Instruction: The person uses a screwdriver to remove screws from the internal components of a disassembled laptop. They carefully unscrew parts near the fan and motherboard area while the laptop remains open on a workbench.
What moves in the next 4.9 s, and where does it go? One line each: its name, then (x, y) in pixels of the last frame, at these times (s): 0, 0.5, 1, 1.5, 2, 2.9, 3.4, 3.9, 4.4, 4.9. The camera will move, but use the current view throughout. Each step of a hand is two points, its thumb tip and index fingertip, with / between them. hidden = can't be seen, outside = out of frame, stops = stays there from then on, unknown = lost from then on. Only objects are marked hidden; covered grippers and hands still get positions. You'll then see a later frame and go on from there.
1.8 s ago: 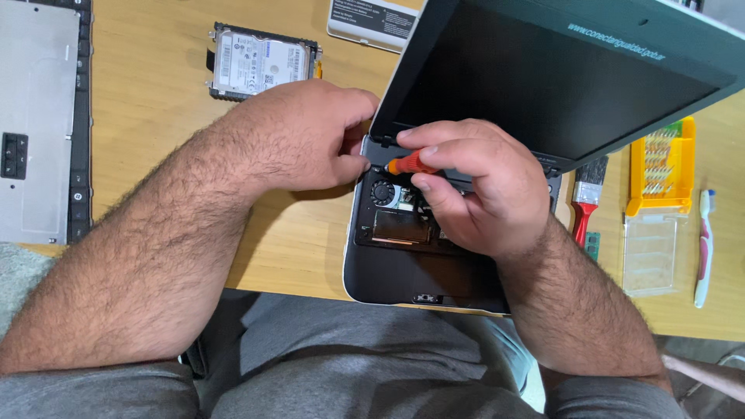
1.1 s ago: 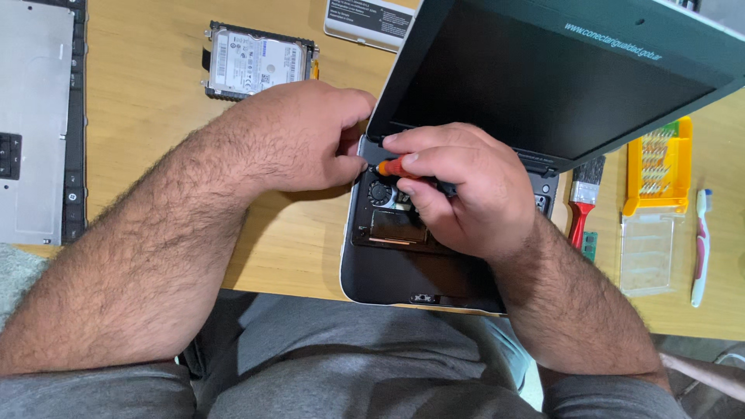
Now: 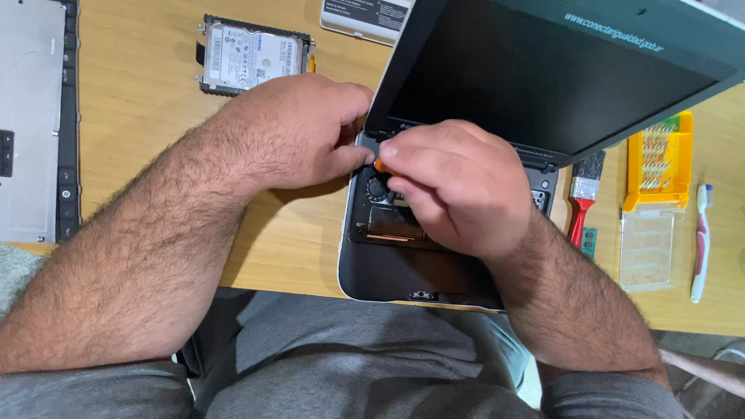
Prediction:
red and orange screwdriver: (387, 166) (390, 169) (396, 158) (399, 158) (401, 162) (413, 162) (402, 169) (404, 169) (402, 168) (396, 163)
left hand: (364, 155)/(343, 138) (364, 152)/(340, 137) (354, 164)/(368, 165) (360, 170)/(347, 168) (365, 156)/(349, 162) (350, 158)/(345, 162) (348, 158)/(341, 163) (358, 159)/(345, 162) (351, 158)/(342, 165) (392, 173)/(364, 163)
right hand: (393, 176)/(385, 154) (377, 178)/(392, 159) (397, 159)/(402, 139) (393, 164)/(405, 142) (394, 170)/(405, 151) (408, 167)/(425, 147) (396, 177)/(410, 157) (395, 178)/(409, 157) (394, 178)/(399, 153) (394, 173)/(390, 145)

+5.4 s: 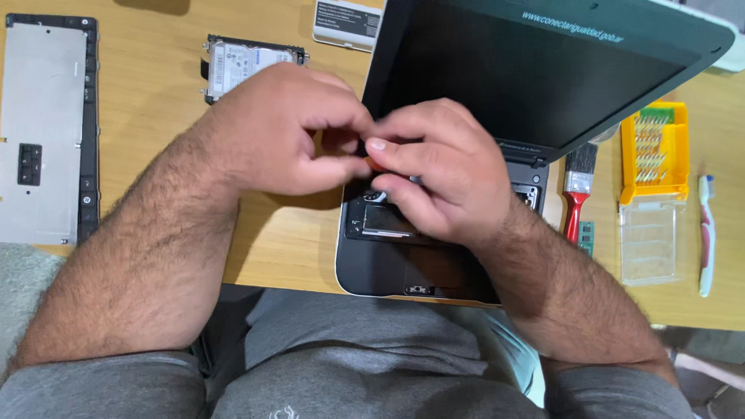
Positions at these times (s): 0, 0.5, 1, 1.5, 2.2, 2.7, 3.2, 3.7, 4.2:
red and orange screwdriver: (376, 162) (373, 155) (380, 154) (367, 160) (365, 161) (379, 148) (363, 154) (376, 155) (368, 156)
left hand: (370, 169)/(362, 150) (339, 116)/(362, 85) (361, 133)/(340, 130) (355, 136)/(342, 130) (357, 135)/(346, 133) (356, 139)/(347, 128) (352, 147)/(344, 131) (348, 153)/(340, 134) (343, 153)/(341, 133)
right hand: (380, 180)/(370, 149) (382, 159)/(379, 147) (359, 166)/(391, 155) (371, 166)/(367, 155) (359, 168)/(368, 157) (374, 165)/(384, 133) (374, 153)/(364, 142) (366, 157)/(379, 145) (375, 165)/(376, 147)

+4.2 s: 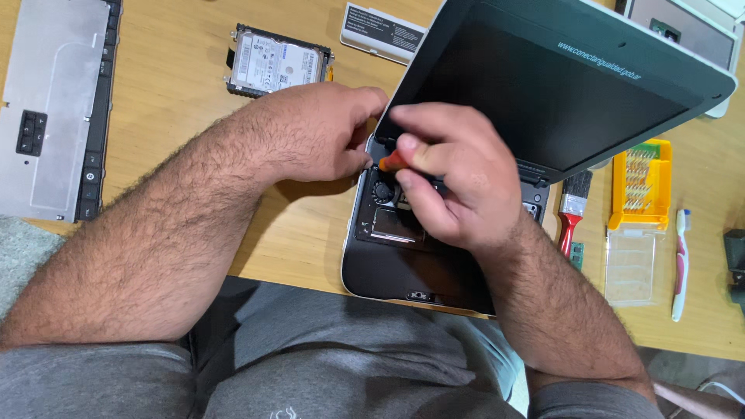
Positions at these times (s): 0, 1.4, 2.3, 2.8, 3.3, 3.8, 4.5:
red and orange screwdriver: (398, 161) (406, 150) (400, 160) (407, 148) (395, 170) (396, 160) (396, 159)
right hand: (403, 170)/(407, 153) (387, 161)/(415, 146) (388, 165)/(408, 157) (393, 158)/(423, 146) (384, 175)/(404, 164) (378, 164)/(402, 157) (381, 169)/(402, 153)

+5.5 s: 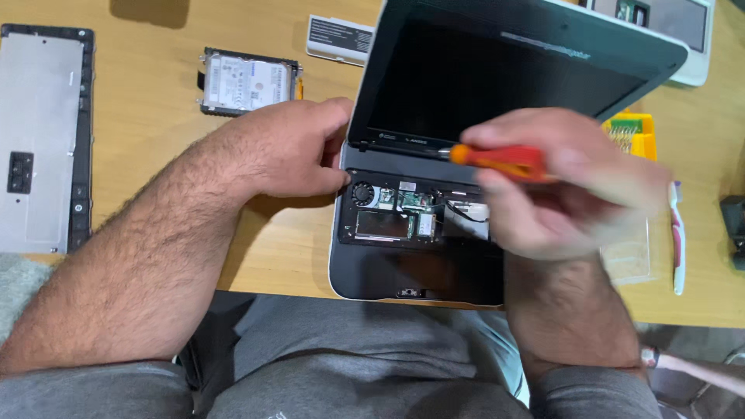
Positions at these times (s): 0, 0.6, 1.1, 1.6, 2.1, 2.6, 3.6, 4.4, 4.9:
red and orange screwdriver: (503, 161) (563, 160) (520, 168) (532, 171) (533, 175) (529, 176) (583, 198) (683, 108) (601, 132)
left hand: (342, 181)/(334, 153) (350, 177)/(332, 157) (352, 183)/(331, 161) (352, 177)/(336, 157) (348, 177)/(331, 166) (348, 172)/(331, 161) (347, 183)/(322, 180) (324, 165)/(308, 163) (325, 166)/(314, 156)
right hand: (480, 165)/(562, 161) (556, 164)/(611, 152) (513, 175)/(562, 158) (519, 178)/(571, 156) (514, 182)/(555, 163) (506, 181)/(548, 163) (553, 220)/(632, 193) (667, 113)/(681, 114) (586, 134)/(573, 126)

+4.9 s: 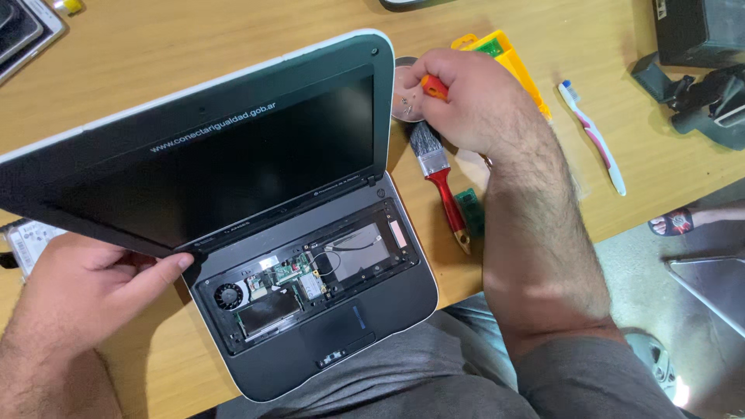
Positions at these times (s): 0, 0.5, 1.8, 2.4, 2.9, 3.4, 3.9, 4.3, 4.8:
red and orange screwdriver: (434, 88) (435, 79) (386, 265) (276, 352) (320, 336) (301, 322) (293, 323) (292, 317) (291, 315)
left hand: (181, 265)/(168, 260) (181, 266)/(171, 260) (256, 344)/(272, 317) (250, 307)/(257, 299) (247, 301)/(249, 305) (242, 303)/(246, 311) (244, 303)/(246, 311) (247, 306)/(250, 313) (241, 304)/(244, 315)
right hand: (419, 99)/(406, 95) (430, 90)/(412, 78) (342, 277)/(348, 276) (246, 340)/(230, 346) (302, 357)/(280, 331) (312, 355)/(298, 313) (302, 358)/(290, 312) (298, 345)/(291, 305) (294, 341)/(283, 311)

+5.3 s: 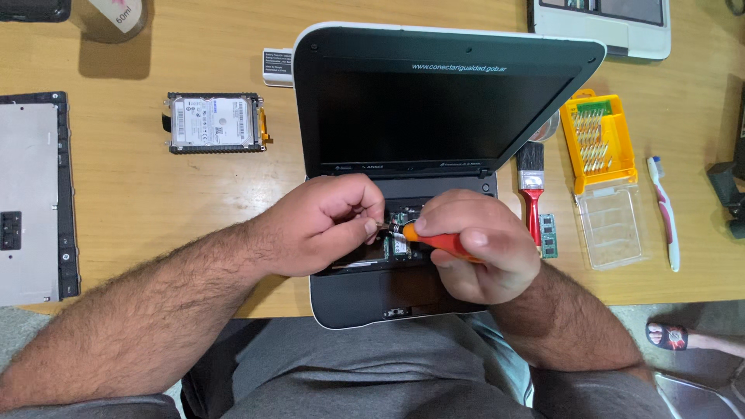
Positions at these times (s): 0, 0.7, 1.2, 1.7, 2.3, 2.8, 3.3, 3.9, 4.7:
red and orange screwdriver: (442, 241) (434, 235) (425, 205) (415, 211) (410, 212) (405, 216) (392, 215) (399, 224) (410, 214)
left hand: (374, 217)/(376, 228) (378, 219)/(386, 217) (268, 108)/(260, 115) (323, 149)/(308, 128) (324, 150)/(311, 143) stops
right hand: (442, 259)/(459, 240) (426, 249)/(449, 227) (417, 220)/(434, 183) (414, 221)/(410, 198) (407, 220)/(401, 198) (401, 223)/(395, 204) (396, 237)/(389, 208) (388, 240)/(396, 225) (394, 239)/(429, 220)

